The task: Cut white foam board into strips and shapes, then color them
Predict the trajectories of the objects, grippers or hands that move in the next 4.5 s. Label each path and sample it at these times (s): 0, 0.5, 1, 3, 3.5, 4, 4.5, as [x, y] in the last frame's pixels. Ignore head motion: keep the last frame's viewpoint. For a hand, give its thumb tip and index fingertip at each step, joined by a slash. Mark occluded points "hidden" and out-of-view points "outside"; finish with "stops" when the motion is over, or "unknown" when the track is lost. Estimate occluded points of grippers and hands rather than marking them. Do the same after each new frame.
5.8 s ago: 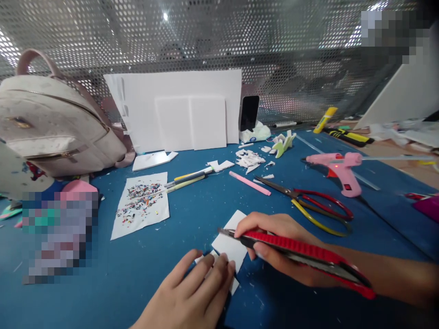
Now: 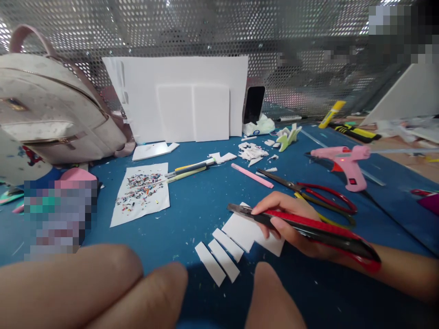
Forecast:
red utility knife: [312, 230] [306, 229] [282, 223] [301, 245] [304, 258] hidden hidden
small white foam board sheet: [250, 230] [250, 231] [248, 234] [245, 213] stops
right hand: [268, 218]/[256, 215] [266, 222]/[252, 217] [261, 242]/[245, 202] [267, 237]/[263, 239] [275, 246]/[270, 254] unknown

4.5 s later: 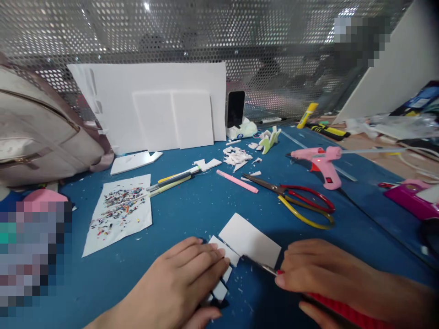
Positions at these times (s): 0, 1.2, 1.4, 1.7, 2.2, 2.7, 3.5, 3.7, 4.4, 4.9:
red utility knife: hidden [276, 227] [282, 227] [298, 239] [298, 241] [292, 227] [291, 236] [293, 238] [292, 240] [274, 224]
short white foam strip: [226, 273] [226, 273] [226, 273] [218, 267] [212, 244] [211, 250] [206, 261] [199, 258] stops
short white foam strip: [225, 250] [227, 255] [227, 255] [225, 253] [216, 233] [215, 236] [215, 239] stops
left hand: [222, 320]/[235, 265] [215, 243]/[221, 239] [215, 242]/[217, 243] [212, 243]/[213, 244] [207, 230]/[209, 232] [203, 246]/[213, 246] [197, 251]/[209, 256] [195, 247]/[208, 251] [188, 245]/[211, 240] [199, 236]/[212, 227]

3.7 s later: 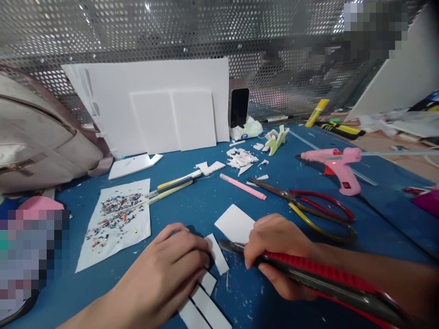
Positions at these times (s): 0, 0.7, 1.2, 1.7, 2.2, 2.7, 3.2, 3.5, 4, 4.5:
red utility knife: [326, 281] [326, 285] [298, 260] [275, 271] [187, 211] [177, 224] stops
short white foam strip: [217, 254] [217, 256] [217, 256] [214, 261] [217, 273] [202, 247] [193, 238] [187, 234] [173, 217] [175, 220]
left hand: [197, 266]/[211, 271] [189, 263]/[215, 257] [201, 251]/[216, 241] [203, 248]/[211, 246] [198, 268]/[205, 262] [186, 246]/[191, 249] [185, 236]/[183, 233] [184, 235]/[188, 233] [179, 225]/[174, 226] [181, 227]/[175, 231]
right hand: [257, 270]/[250, 268] [260, 271]/[252, 271] [253, 253]/[238, 243] [238, 229]/[222, 218] [208, 196]/[208, 190] [205, 229]/[195, 224] [195, 229]/[185, 225] [194, 221]/[181, 218] [186, 216]/[184, 210] [187, 224]/[180, 214]

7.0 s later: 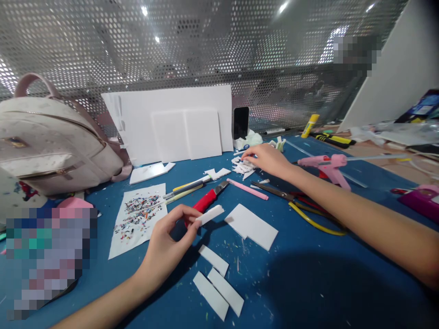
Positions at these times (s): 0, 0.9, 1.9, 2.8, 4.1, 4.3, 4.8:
short white foam strip: [214, 260] [214, 260] [204, 218] [201, 224] [198, 220] [203, 225] [205, 238]
short white foam strip: [210, 215] [219, 238] stops
left hand: [198, 219]/[200, 221] [211, 254]/[216, 252] [209, 225]/[200, 228] [212, 231]/[198, 234] [206, 220]/[202, 226] [207, 229]/[205, 219] [224, 287]/[225, 282]
right hand: [246, 157]/[243, 160] [223, 179]/[220, 180] [215, 215]/[217, 228] [207, 225]/[220, 239] [224, 196]/[235, 201] [243, 162]/[248, 165] [237, 166]/[237, 166]

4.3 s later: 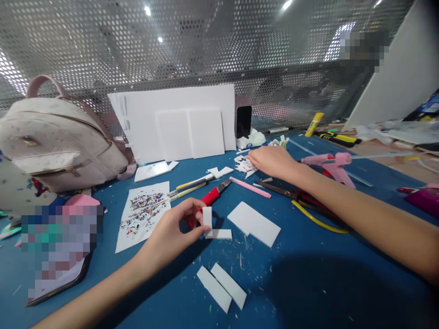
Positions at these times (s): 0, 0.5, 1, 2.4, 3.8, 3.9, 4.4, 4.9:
long white foam strip: [214, 289] [214, 289] [214, 289] [214, 289] [205, 221] [205, 222] [201, 217] [199, 213]
long white foam strip: [228, 285] [233, 288] [217, 225] [224, 254] stops
short white foam strip: [207, 220] [208, 233] [210, 249] stops
left hand: [210, 225]/[209, 215] [228, 280]/[229, 276] [216, 231]/[216, 232] [208, 277]/[221, 272] [214, 231]/[201, 230] [214, 231]/[201, 230] [213, 222]/[211, 223] [211, 217]/[207, 219]
right hand: [246, 160]/[251, 163] [240, 164]/[240, 164] [228, 206]/[229, 211] [246, 159]/[243, 160] [219, 228]/[228, 239] [220, 230]/[234, 235] [216, 219]/[226, 234] [217, 224]/[229, 232]

